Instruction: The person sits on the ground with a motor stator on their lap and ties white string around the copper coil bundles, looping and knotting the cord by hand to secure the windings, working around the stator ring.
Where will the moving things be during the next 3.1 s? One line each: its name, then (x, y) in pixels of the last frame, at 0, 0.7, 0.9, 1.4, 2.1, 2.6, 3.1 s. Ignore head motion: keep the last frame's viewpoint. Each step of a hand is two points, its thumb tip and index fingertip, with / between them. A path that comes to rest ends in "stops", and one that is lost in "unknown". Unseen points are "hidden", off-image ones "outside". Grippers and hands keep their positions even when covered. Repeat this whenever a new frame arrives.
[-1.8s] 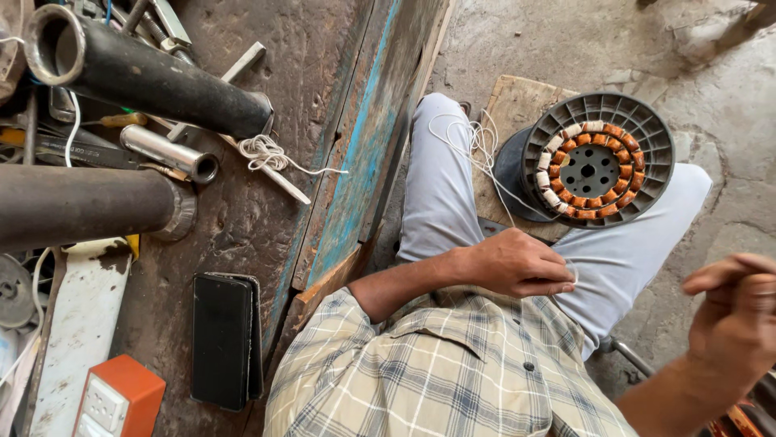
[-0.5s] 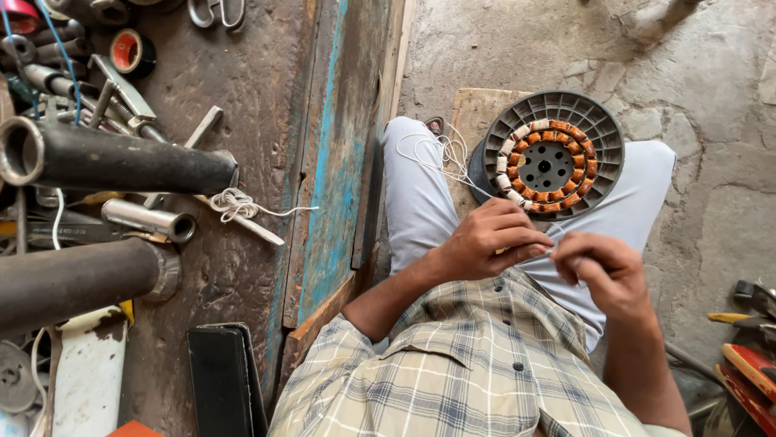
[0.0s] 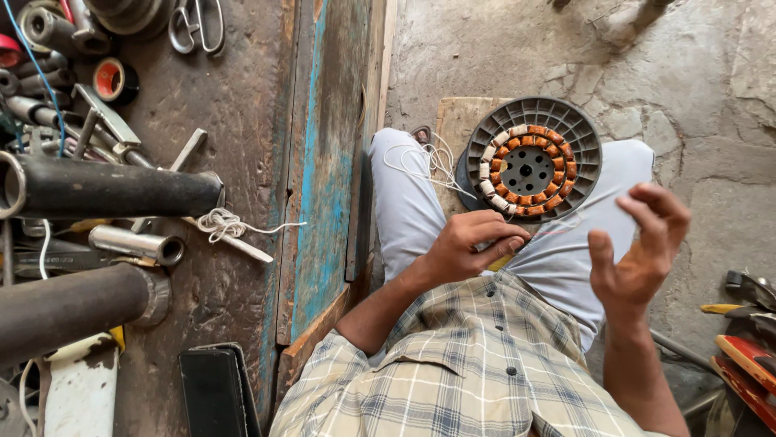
long white lacing string: (451, 182) (462, 188) (461, 185) (456, 184) (452, 184) (449, 182) (504, 234)
left hand: (520, 246)/(527, 236) (507, 226)/(508, 216) (510, 229)/(511, 217) (511, 234)/(497, 222) (502, 225)/(495, 222) (510, 232)/(507, 220) (511, 268)/(514, 253)
right hand: (592, 228)/(599, 214) (543, 236)/(552, 227) (548, 235)/(558, 228) (556, 222)/(564, 221) (556, 219)/(564, 217) (529, 198)/(532, 187) (474, 311)/(470, 288)

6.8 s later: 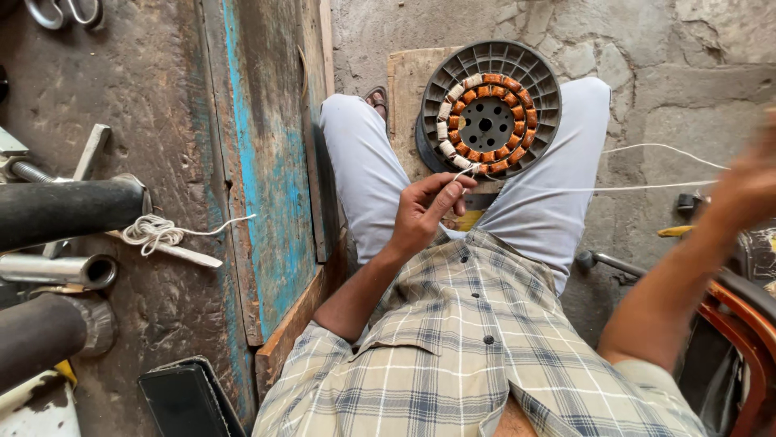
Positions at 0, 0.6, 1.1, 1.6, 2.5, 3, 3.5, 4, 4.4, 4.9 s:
long white lacing string: (582, 189) (464, 181) (476, 175) (487, 166) (481, 161) (482, 152) (477, 158) (492, 145) stops
left hand: (458, 192)/(472, 185) (447, 183)/(464, 177) (460, 184)/(476, 175) (478, 180)/(479, 165) (473, 178)/(472, 162) (472, 177)/(468, 163) (470, 180)/(478, 174) (483, 185)/(477, 168) stops

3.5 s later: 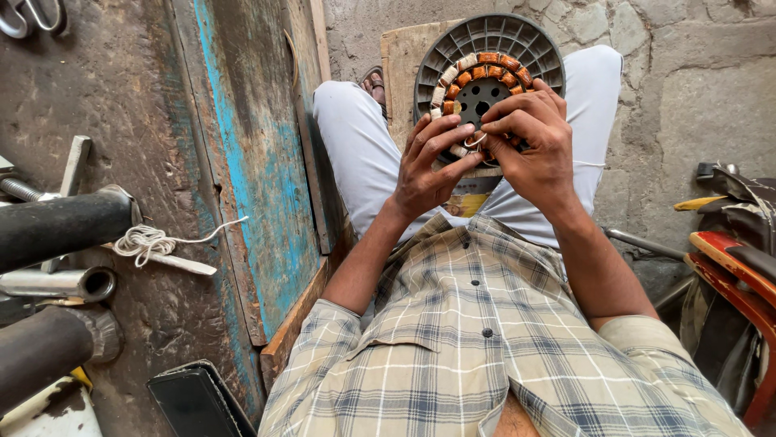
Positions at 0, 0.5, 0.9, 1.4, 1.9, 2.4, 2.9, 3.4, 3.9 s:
long white lacing string: (477, 141) (492, 126) (491, 123) (490, 122) (489, 119) (493, 118) (499, 199) (519, 215) (601, 178)
right hand: (482, 133)/(491, 131) (510, 142)/(518, 137) (662, 370)/(676, 375) (692, 419)/outside (694, 418)/outside (532, 189)/(554, 145) (494, 244)/(490, 227) (588, 273)/(573, 293) (519, 172)/(580, 126)

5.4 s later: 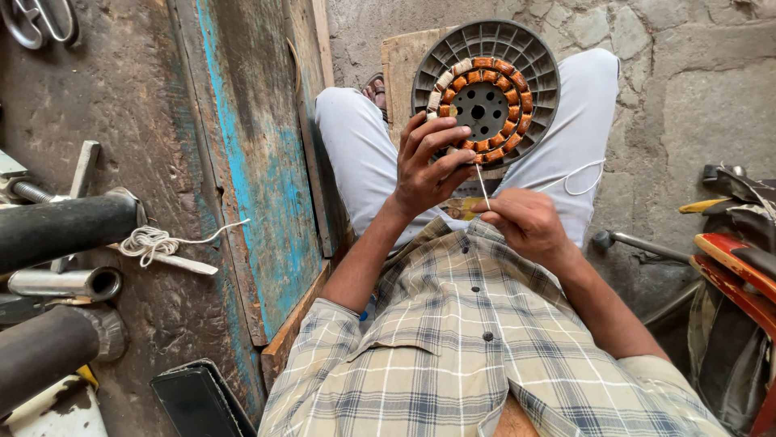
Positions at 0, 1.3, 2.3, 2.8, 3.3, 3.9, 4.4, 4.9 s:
long white lacing string: (484, 192) (475, 173) (475, 180) (517, 239) (505, 189) (471, 150) (460, 135) (455, 150)
left hand: (481, 172)/(469, 155) (484, 167)/(477, 155) (479, 168)/(467, 148) (509, 241)/(500, 228) (493, 242)/(495, 193) (398, 156)/(382, 131) (334, 135)/(341, 129) (347, 149)/(362, 154)
right hand: (476, 214)/(477, 203) (511, 197)/(493, 219) (483, 228)/(474, 239) (558, 248)/(541, 251) (498, 220)/(502, 214) (543, 170)/(543, 163) (570, 148)/(574, 139) (555, 155)/(561, 146)

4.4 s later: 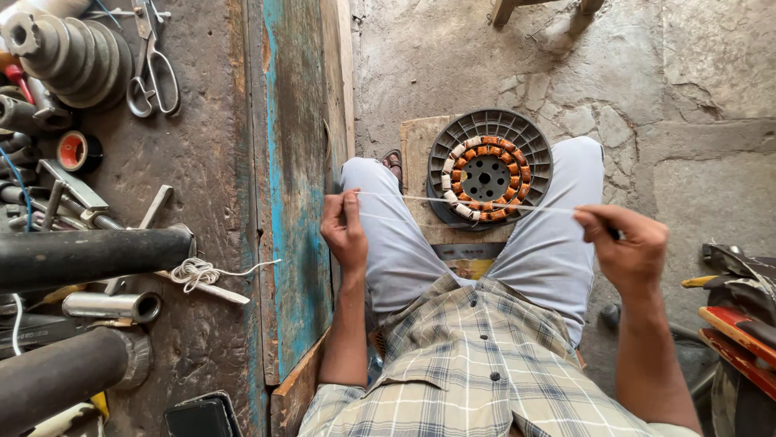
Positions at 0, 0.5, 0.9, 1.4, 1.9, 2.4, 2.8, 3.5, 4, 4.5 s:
long white lacing string: (467, 203) (463, 215) (485, 228) (428, 206) (458, 210) (457, 204) (454, 212) (485, 245) (493, 252) (484, 262)
left hand: (357, 199)/(363, 193) (367, 210)/(381, 215) (471, 261)/(470, 245) (478, 274)/(479, 242) (437, 233)/(423, 199) (396, 203)/(379, 183) (390, 198)/(395, 200) (466, 246)/(466, 236) (441, 283)/(448, 280) (479, 268)/(485, 244)
right hand: (565, 218)/(568, 210) (552, 223)/(557, 216) (498, 259)/(502, 249) (497, 265)/(499, 253) (510, 243)/(516, 234) (533, 231)/(539, 224) (529, 231)/(534, 225) (510, 256)/(512, 244) (560, 220)/(563, 210) (503, 284)/(499, 271)

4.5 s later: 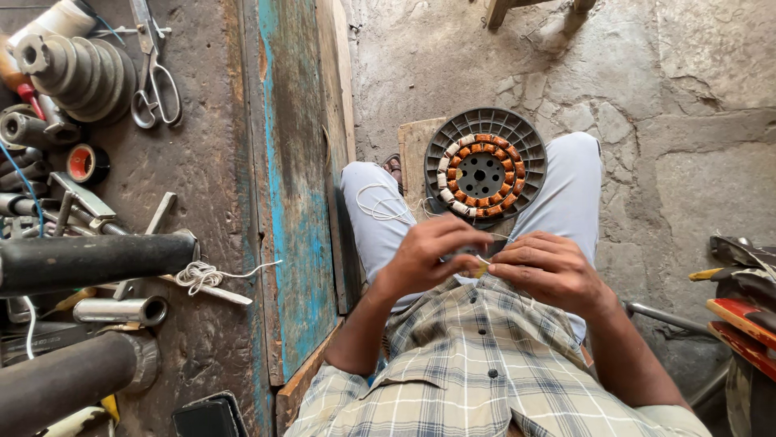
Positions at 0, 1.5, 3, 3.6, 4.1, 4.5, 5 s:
long white lacing string: (483, 259) (471, 229) (479, 233) (476, 231) (483, 231) (478, 231) (487, 234)
left hand: (478, 265)/(483, 240) (464, 229)/(460, 223) (486, 239)/(467, 232) (476, 232)/(464, 228) (479, 233)/(473, 226) (473, 232)/(467, 231) (484, 240)/(480, 230)
right hand: (503, 280)/(498, 267) (509, 236)/(515, 229) (521, 218)/(529, 217) (518, 200)/(523, 201) (520, 199)/(527, 200) (498, 203)/(498, 197) (487, 204)/(488, 190)

